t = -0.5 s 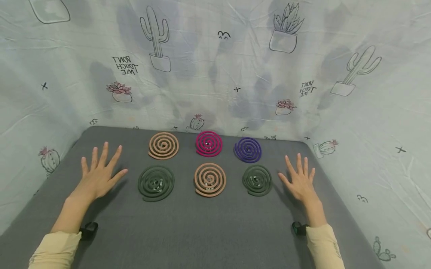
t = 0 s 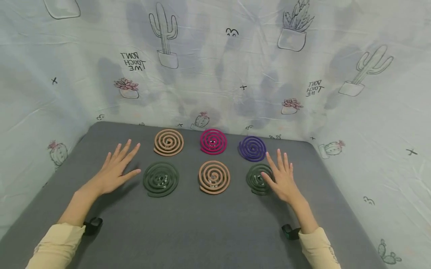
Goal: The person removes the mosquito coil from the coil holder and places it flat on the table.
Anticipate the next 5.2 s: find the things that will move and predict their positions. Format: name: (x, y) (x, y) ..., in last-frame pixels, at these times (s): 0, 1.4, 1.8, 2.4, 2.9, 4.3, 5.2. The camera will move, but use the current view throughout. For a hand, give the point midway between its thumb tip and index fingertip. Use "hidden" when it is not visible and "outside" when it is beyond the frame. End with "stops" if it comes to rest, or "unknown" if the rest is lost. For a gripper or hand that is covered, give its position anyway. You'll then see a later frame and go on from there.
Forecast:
left hand: (136, 158) (142, 173) (141, 176) (143, 177) (144, 176) (142, 177) (141, 183)
right hand: (263, 164) (177, 170) (173, 175) (171, 179) (171, 177) (172, 178) (171, 184)

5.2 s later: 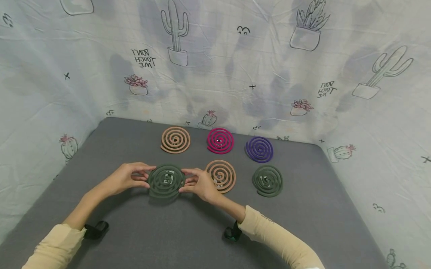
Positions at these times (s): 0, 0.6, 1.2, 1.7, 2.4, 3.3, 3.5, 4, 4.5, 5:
dark green mosquito coil: (166, 181) (165, 184) (165, 189) (164, 193) (163, 198) (163, 203) stops
left hand: (148, 180) (146, 183) (146, 187) (146, 191) (145, 195) stops
right hand: (177, 182) (177, 186) (177, 190) (175, 195) (174, 200) stops

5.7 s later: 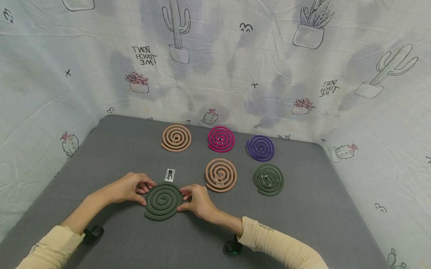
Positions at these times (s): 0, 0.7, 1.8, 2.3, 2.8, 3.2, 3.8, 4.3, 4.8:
left hand: (148, 198) (147, 195) (207, 174) stops
right hand: (175, 202) (176, 201) (234, 180) (241, 176) (237, 176) stops

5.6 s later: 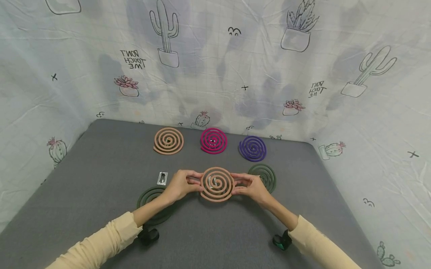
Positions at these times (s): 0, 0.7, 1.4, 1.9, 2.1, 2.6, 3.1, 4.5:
tan mosquito coil: (217, 184) (217, 191) (218, 198) (217, 201) (218, 202) (217, 204) (218, 205) (216, 209)
left hand: (201, 183) (201, 193) (201, 196) (201, 199) (202, 200) (202, 202) (201, 204) (201, 206)
right hand: (229, 185) (229, 192) (230, 199) (229, 203) (229, 204) (230, 206) (229, 207) (227, 210)

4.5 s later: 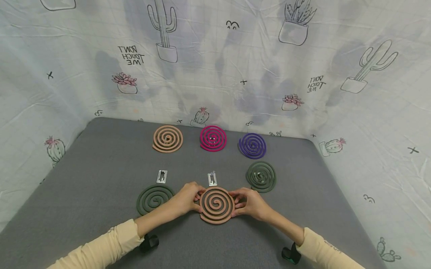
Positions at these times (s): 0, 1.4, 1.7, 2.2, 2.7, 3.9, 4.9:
left hand: (201, 203) (234, 176) (244, 169) (248, 174) (247, 173) (248, 169) (252, 176)
right hand: (228, 207) (279, 175) (281, 175) (275, 175) (273, 175) (273, 174) (278, 179)

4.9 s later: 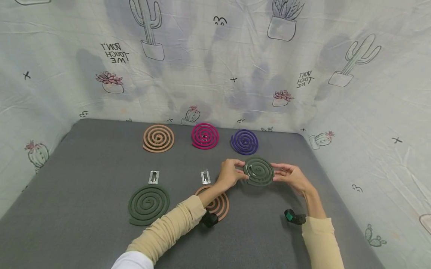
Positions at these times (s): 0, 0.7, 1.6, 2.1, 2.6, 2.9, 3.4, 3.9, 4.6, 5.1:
dark green mosquito coil: (259, 171) (258, 183) (258, 189) (260, 190) (259, 193) stops
left hand: (245, 172) (245, 182) (245, 189) (246, 189) (246, 193) (247, 194) (248, 193) (248, 195) (246, 197) (246, 198)
right hand: (270, 173) (271, 185) (270, 189) (272, 192) (270, 194) stops

